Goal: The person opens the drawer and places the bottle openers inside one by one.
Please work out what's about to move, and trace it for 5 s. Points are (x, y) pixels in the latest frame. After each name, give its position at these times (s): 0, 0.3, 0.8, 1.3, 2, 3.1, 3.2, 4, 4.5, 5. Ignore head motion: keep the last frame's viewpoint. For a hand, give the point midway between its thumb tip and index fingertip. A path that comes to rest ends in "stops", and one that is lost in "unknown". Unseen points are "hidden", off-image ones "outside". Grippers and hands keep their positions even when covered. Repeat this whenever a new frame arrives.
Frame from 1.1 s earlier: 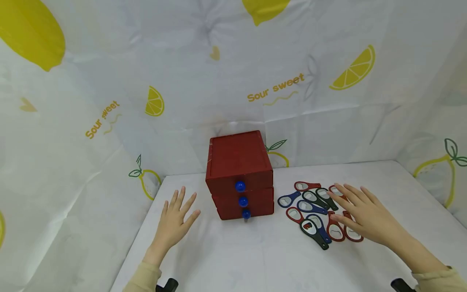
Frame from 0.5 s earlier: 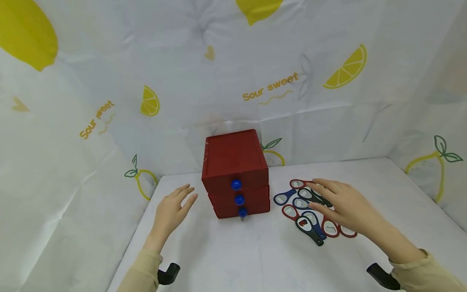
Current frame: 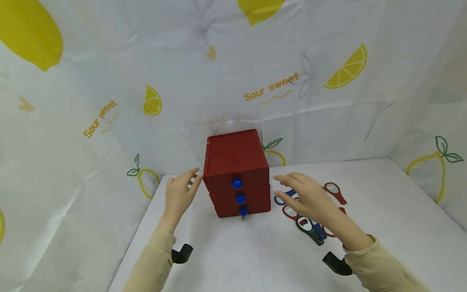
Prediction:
red top drawer with blue knob: (236, 180) (236, 180) (236, 180) (236, 180) (237, 180) (238, 195) (238, 197) (240, 201) stops
left hand: (205, 173) (212, 169) (218, 167) stops
right hand: (281, 188) (265, 187) (246, 184) (242, 184) (241, 185) (245, 206) (244, 209) (249, 215) (279, 218) (315, 217)

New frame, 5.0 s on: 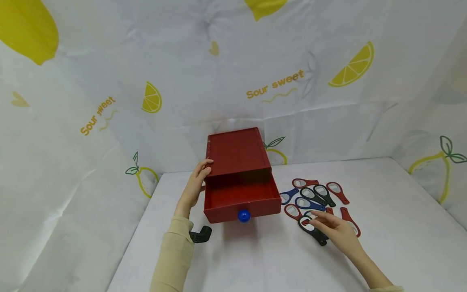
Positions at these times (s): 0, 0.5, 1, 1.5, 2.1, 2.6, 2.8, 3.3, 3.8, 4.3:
dark green bottle opener: (312, 229) (312, 229) (310, 227) (312, 224) (310, 198) (286, 176) (272, 173) (253, 194) stops
right hand: (318, 218) (320, 232) (323, 237) (326, 234) (324, 207) (300, 185) (287, 180) (259, 185) (258, 186) (262, 181)

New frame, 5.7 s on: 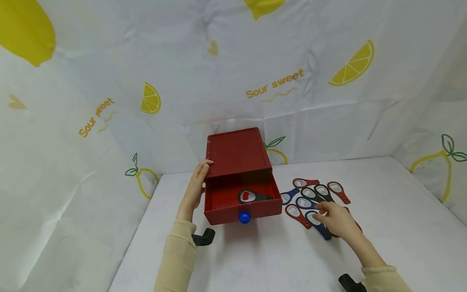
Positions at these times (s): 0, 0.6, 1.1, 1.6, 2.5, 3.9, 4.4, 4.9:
blue bottle opener: (318, 224) (317, 222) (315, 221) (317, 213) (276, 177) (254, 197) stops
right hand: (320, 214) (324, 227) (327, 228) (330, 219) (289, 183) (265, 192) (265, 186) (286, 180)

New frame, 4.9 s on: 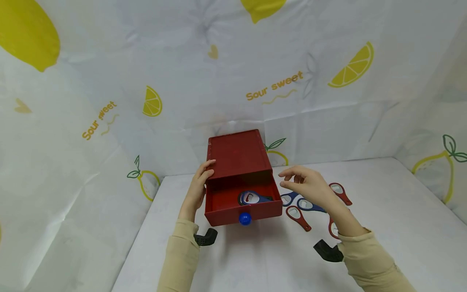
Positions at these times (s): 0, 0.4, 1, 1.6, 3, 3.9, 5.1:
red bottle opener: (298, 217) (298, 217) (298, 217) (297, 217) (296, 185) (253, 183) (252, 195)
right hand: (286, 182) (308, 187) (311, 210) (312, 224) (315, 197) (271, 188) (266, 192)

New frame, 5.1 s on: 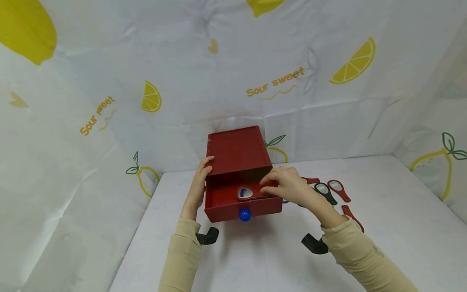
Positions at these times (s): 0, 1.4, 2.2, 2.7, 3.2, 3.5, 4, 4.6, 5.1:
red top drawer with blue knob: (243, 200) (243, 200) (243, 200) (241, 195) (241, 187) (240, 180) stops
right hand: (266, 189) (267, 197) (251, 220) (248, 210) (246, 195) (245, 185) (245, 183) (247, 197) (246, 200)

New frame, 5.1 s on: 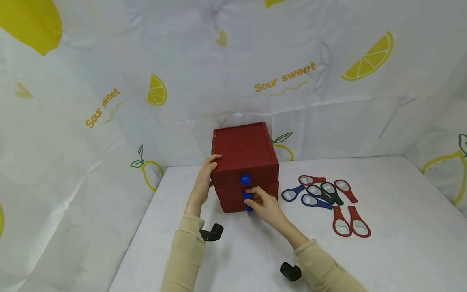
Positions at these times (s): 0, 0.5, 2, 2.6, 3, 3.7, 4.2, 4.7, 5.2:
red middle drawer with blue knob: (247, 194) (248, 199) (251, 214) stops
right hand: (251, 198) (253, 210) (259, 238) (266, 234) (288, 218) (336, 203) (347, 219) (346, 226) (348, 225)

